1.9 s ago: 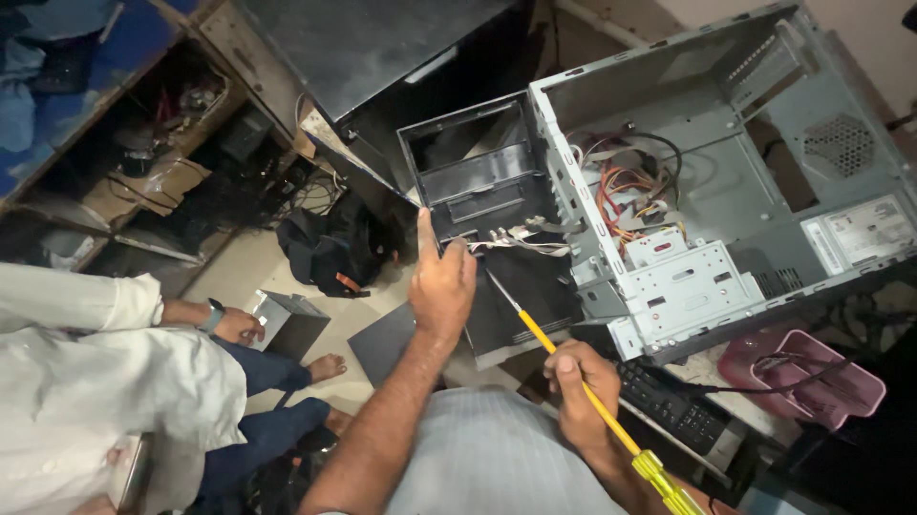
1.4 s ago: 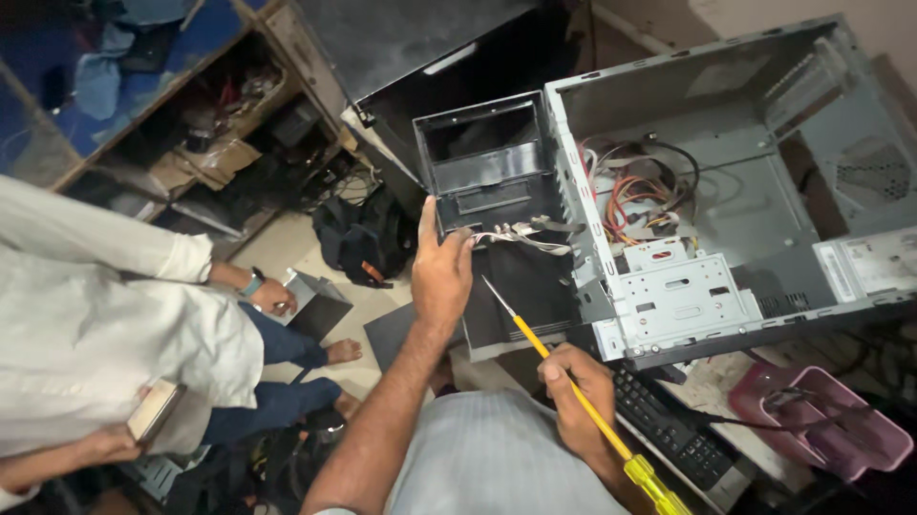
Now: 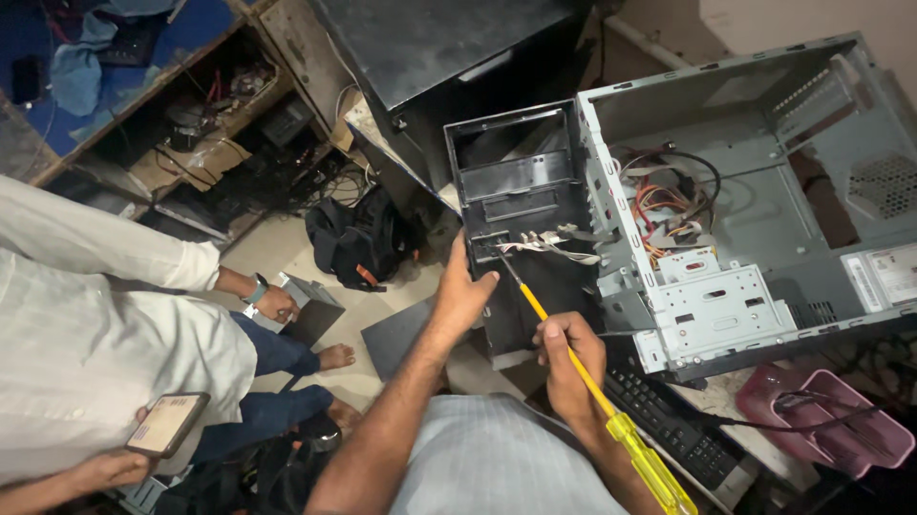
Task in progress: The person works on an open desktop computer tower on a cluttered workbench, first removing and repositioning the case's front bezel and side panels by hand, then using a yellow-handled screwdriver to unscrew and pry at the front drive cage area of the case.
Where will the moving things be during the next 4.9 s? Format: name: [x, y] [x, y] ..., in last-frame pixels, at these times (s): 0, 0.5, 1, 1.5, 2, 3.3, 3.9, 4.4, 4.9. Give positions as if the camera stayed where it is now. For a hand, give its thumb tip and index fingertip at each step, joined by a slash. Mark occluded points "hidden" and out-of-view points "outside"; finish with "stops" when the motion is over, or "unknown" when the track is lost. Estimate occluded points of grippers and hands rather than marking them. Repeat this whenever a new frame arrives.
long yellow-handled screwdriver: [593, 388] [611, 370] [624, 365] [623, 360] [626, 335] [624, 312] [622, 301] [639, 329] [636, 341]
left hand: [495, 273]/[469, 220] [492, 273]/[472, 225] [494, 273]/[470, 226] [496, 274]/[470, 226] [497, 262]/[470, 217] stops
right hand: [550, 326]/[540, 335] [567, 310]/[553, 324] [571, 307]/[561, 325] [568, 302]/[558, 319] [574, 286]/[564, 301] [582, 273]/[573, 286] [586, 269]/[577, 281] [583, 281]/[571, 298] [576, 284]/[564, 302]

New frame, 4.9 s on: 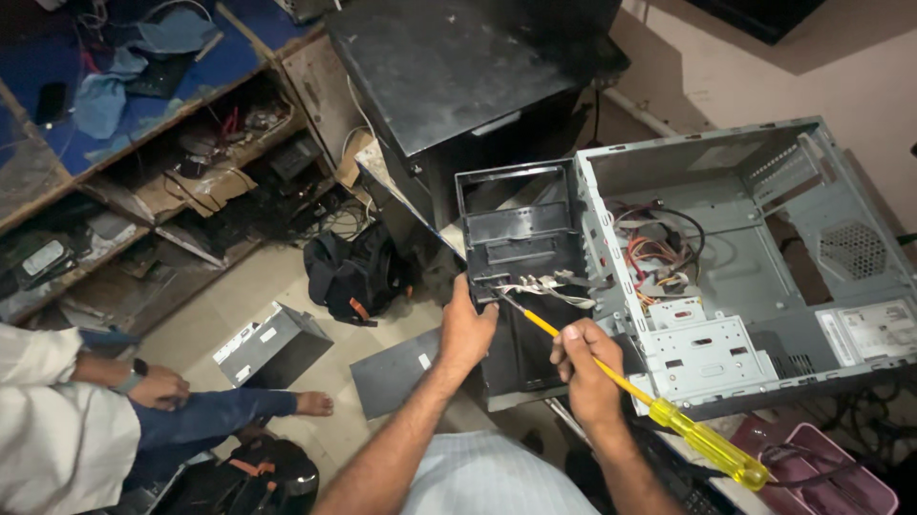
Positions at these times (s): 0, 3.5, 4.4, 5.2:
long yellow-handled screwdriver: [628, 386] [616, 404] [630, 388] [632, 380]
left hand: [494, 301]/[478, 271] [483, 507]/[443, 499] [499, 315]/[481, 279] [503, 316]/[487, 283]
right hand: [572, 329]/[559, 345] [560, 343]/[551, 359] [588, 335]/[579, 348] [585, 328]/[576, 342]

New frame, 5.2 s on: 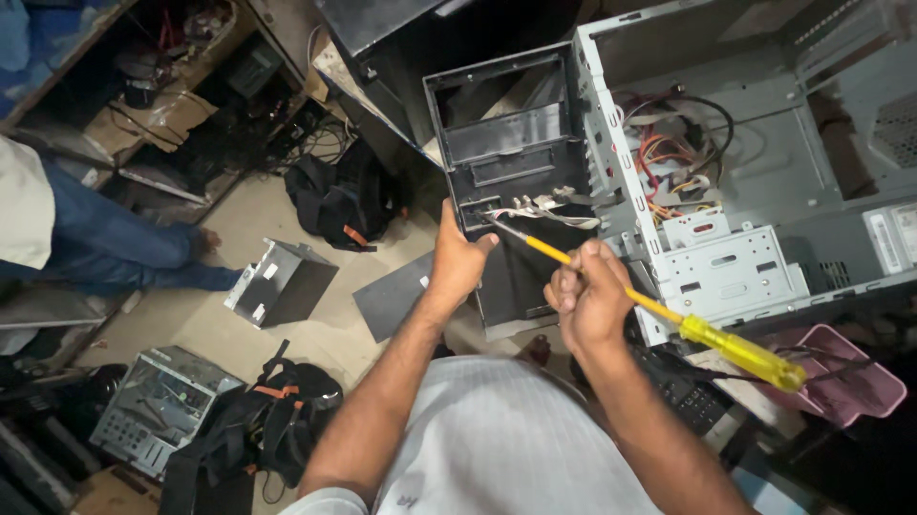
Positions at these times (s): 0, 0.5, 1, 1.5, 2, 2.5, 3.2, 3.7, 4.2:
long yellow-handled screwdriver: [643, 300] [629, 322] [611, 297] [619, 297] [626, 312] [619, 302] [604, 344] [625, 319] [640, 278]
right hand: [590, 246]/[580, 263] [571, 256]/[561, 276] [564, 241]/[557, 260] [571, 237]/[560, 256] [581, 249]/[566, 267] [550, 241]/[548, 267] [540, 284]/[543, 290] [554, 263]/[558, 277] [558, 231]/[545, 232]

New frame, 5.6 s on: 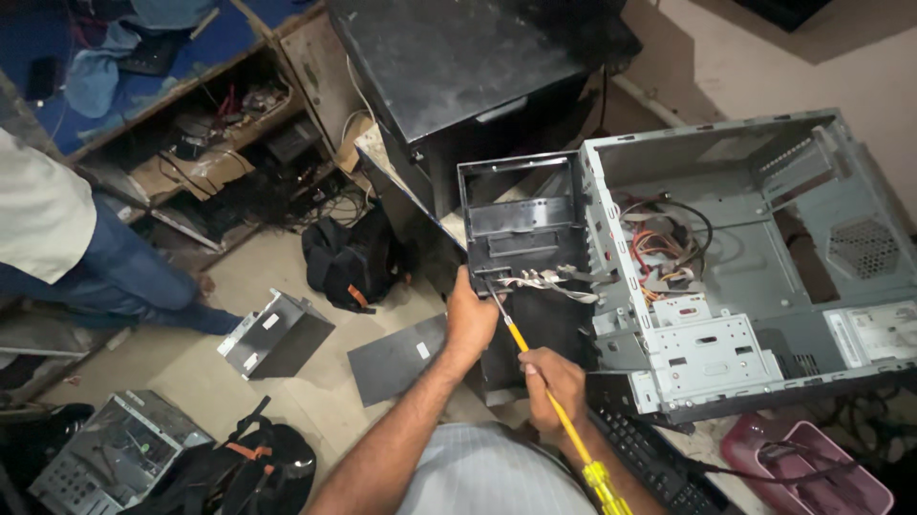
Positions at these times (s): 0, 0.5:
long yellow-handled screwdriver: [569, 428] [607, 383]
right hand: [531, 363]/[523, 356] [543, 321]/[531, 325]

